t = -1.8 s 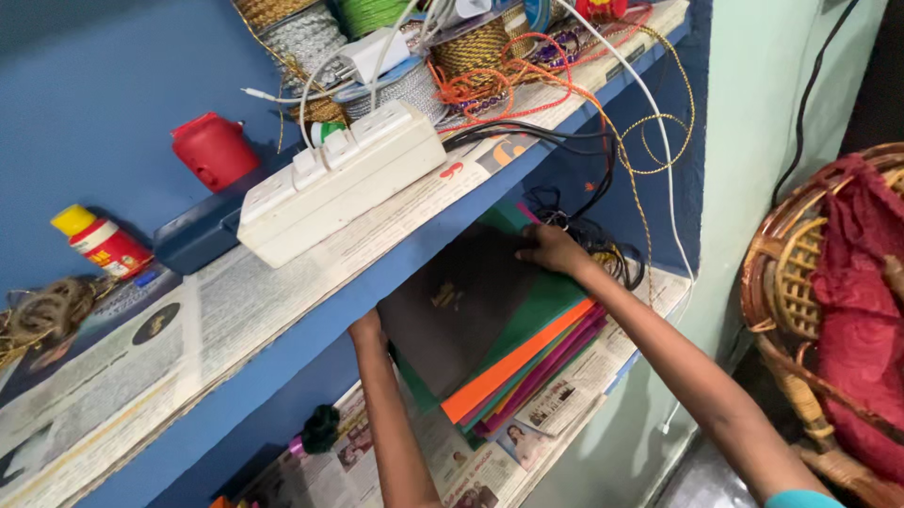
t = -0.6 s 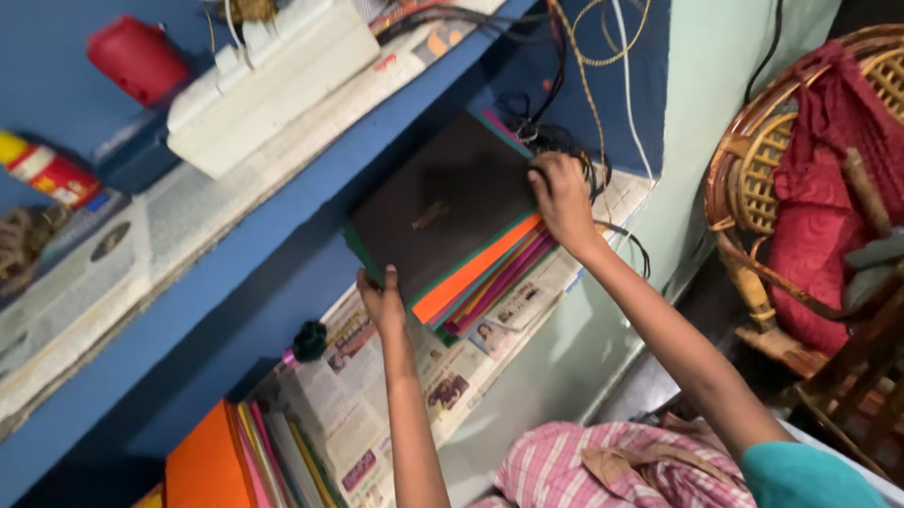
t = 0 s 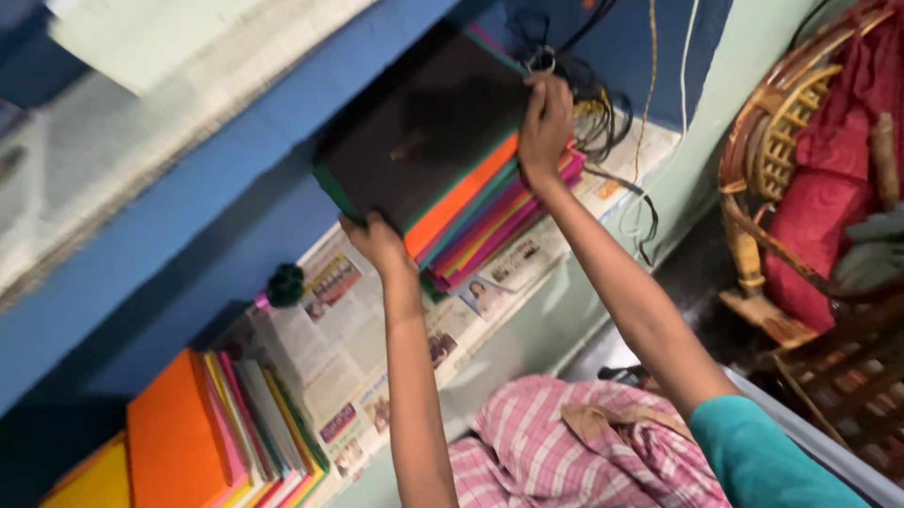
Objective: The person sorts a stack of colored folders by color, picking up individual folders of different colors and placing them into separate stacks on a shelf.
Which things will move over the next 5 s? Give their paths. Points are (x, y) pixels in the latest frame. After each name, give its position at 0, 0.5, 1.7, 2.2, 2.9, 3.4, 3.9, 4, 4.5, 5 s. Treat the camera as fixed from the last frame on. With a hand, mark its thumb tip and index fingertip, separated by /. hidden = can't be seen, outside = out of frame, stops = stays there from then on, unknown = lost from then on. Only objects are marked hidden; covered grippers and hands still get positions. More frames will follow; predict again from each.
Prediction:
black folder with gold print: (421, 135) (437, 135) (445, 127) (445, 127) (441, 129) (441, 123) (451, 248) (457, 265) (468, 267) (453, 405)
left hand: (374, 213)/(344, 203) (391, 216)/(367, 202) (412, 333)/(390, 321) (420, 322)/(411, 302) (422, 207)/(430, 182) (386, 225)/(382, 199) (442, 376)/(432, 354) (436, 397)/(433, 379) (376, 298)/(391, 284) (356, 451)/(341, 440)
right hand: (541, 84)/(530, 85) (500, 149)/(522, 118) (464, 311)/(472, 250) (486, 319)/(477, 303) (490, 325)/(477, 305) (488, 322)/(475, 304) (560, 290)/(539, 254) (577, 240)/(545, 226) (545, 258)/(538, 236) (522, 355)/(506, 333)

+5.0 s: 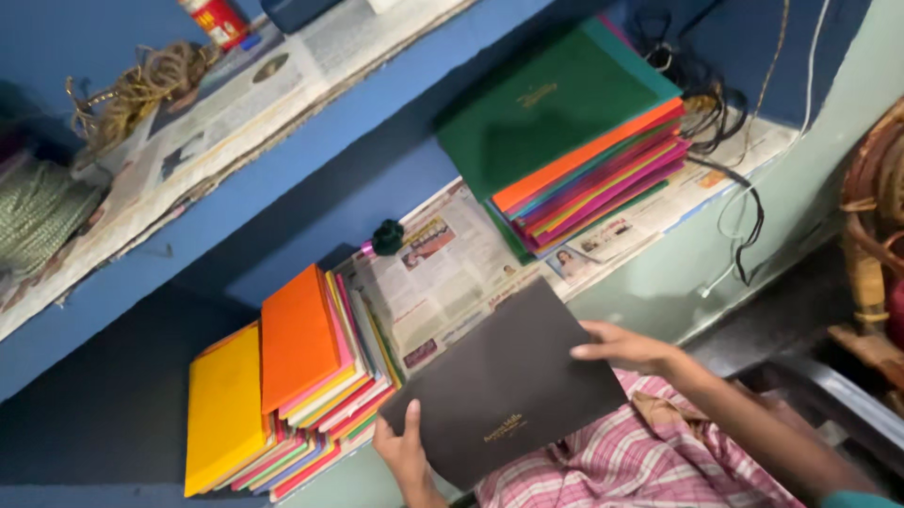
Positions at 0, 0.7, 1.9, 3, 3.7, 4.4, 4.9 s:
black folder with gold print: (506, 384) (455, 295) (425, 283) (439, 284) (429, 296) stops
dark green folder with gold print: (544, 113) (544, 113) (544, 113) (544, 113) (537, 130) (520, 170) (503, 200)
left hand: (413, 402)/(401, 391) (387, 301)/(360, 290) (448, 313)/(426, 295) (419, 316)/(405, 296) (419, 323)/(403, 304) (424, 235)/(439, 223) (451, 229)/(444, 215)
right hand: (580, 346)/(566, 328) (480, 244)/(475, 217) (482, 287)/(483, 257) (478, 243)/(465, 239) (486, 229)/(473, 201) (480, 270)/(463, 243) (540, 127)/(553, 119)

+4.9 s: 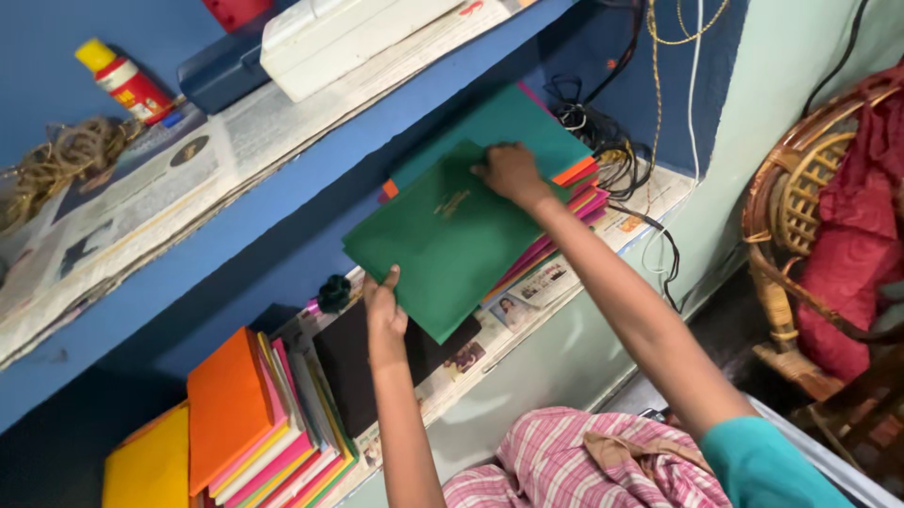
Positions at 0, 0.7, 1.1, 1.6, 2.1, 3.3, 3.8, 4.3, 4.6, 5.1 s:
dark green folder with gold print: (445, 237) (412, 282) (382, 332) (382, 330) (376, 322) (365, 359) stops
teal folder: (494, 130) (494, 130) (494, 130) (494, 130) (494, 130) (494, 130) (494, 130) (494, 130) (462, 158) (469, 163)
left hand: (397, 268)/(389, 255) (343, 315)/(322, 299) (317, 360)/(285, 331) (337, 361)/(313, 341) (337, 358)/(320, 348) (381, 359)/(356, 350) (376, 358)/(346, 350) (369, 354)/(341, 345) (366, 350)/(340, 342) (373, 357)/(346, 351)
right hand: (474, 165)/(486, 157) (438, 216)/(435, 203) (410, 257)/(397, 238) (435, 273)/(415, 245) (419, 276)/(406, 254) (409, 341)/(405, 308) (417, 357)/(406, 315) (422, 374)/(402, 346) (484, 211)/(460, 192) (500, 191)/(466, 177)

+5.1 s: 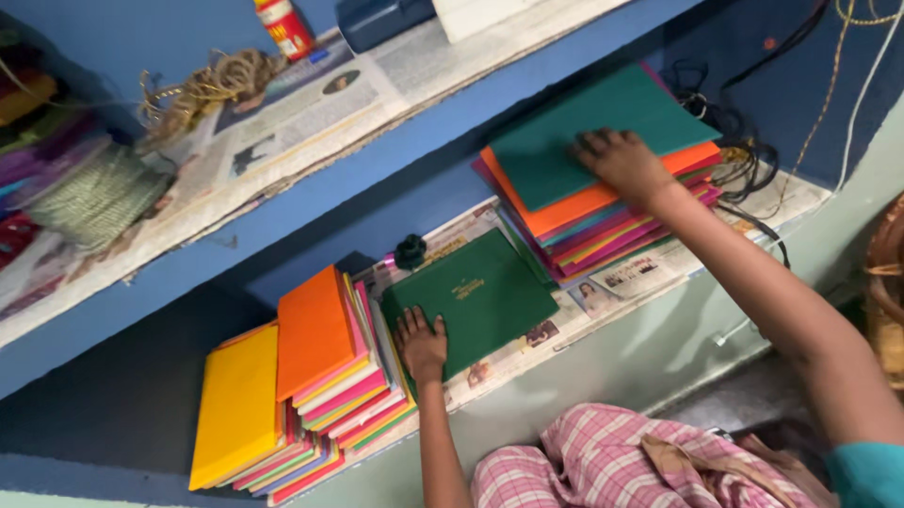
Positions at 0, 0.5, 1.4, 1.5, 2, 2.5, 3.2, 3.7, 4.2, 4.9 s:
teal folder: (596, 134) (485, 204) (384, 206) (422, 226) (443, 275) (448, 285) (456, 288) (465, 283) (461, 291) (461, 291)
left hand: (437, 317)/(412, 306) (441, 321)/(413, 306) (370, 272)/(368, 259) (400, 300)/(396, 288) (408, 331)/(405, 329) (414, 360)/(404, 349) (425, 385)/(422, 364) (454, 343)/(424, 333) (446, 311)/(425, 299) (429, 292)/(401, 283)
right hand: (609, 173)/(576, 153) (548, 185)/(527, 165) (441, 213)/(429, 199) (462, 239)/(453, 229) (497, 283)/(493, 278) (520, 300)/(500, 288) (532, 318)/(510, 304) (503, 340)/(489, 305) (456, 312)/(454, 289) (478, 261)/(478, 236)

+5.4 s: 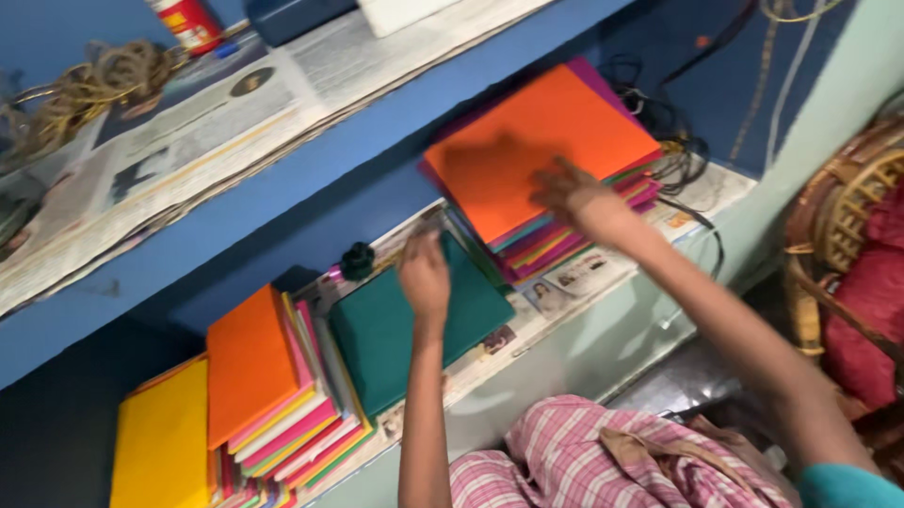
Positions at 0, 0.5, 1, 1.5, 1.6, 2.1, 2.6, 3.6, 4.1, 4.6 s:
orange folder: (540, 148) (534, 150) (523, 158) (418, 346) (424, 357) (337, 238) (398, 297) (405, 305) (403, 311) (412, 317)
left hand: (422, 235)/(420, 236) (487, 238)/(478, 217) (435, 228)/(446, 194) (300, 353)/(304, 340) (294, 362)/(301, 349) (252, 294)/(242, 274) (358, 367)/(356, 367) (359, 392)/(349, 379) (362, 396)/(344, 379) (362, 403)/(347, 375)
right hand: (556, 214)/(534, 200) (576, 193)/(553, 184) (569, 157)/(540, 138) (485, 249)/(472, 245) (468, 255)/(452, 248) (374, 185)/(353, 172) (447, 311)/(433, 299) (452, 335)/(431, 321) (456, 351)/(433, 326) (447, 342)/(427, 318)

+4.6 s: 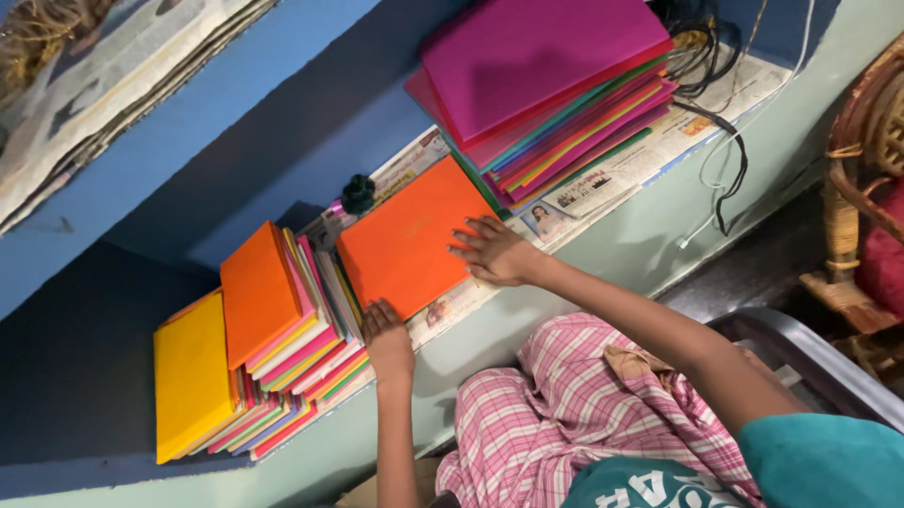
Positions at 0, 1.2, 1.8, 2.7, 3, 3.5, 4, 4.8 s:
orange folder: (420, 240) (420, 240) (427, 253) (434, 259) stops
magenta folder with gold print: (544, 59) (544, 59) (544, 59) (544, 59) (550, 50) (558, 56) (542, 62) (474, 339)
left hand: (392, 325)/(377, 300) (407, 242)/(382, 235) (403, 270)/(385, 259) (391, 266)/(370, 262) (392, 266)/(370, 261) (453, 226)/(432, 202) (532, 126)/(520, 104) (339, 295)/(347, 291)
right hand: (470, 270)/(450, 247) (434, 223)/(436, 193) (446, 198)/(445, 172) (427, 272)/(406, 245) (554, 127)/(528, 114) (600, 86)/(578, 75) (606, 69)/(590, 50) (457, 175)/(463, 173)

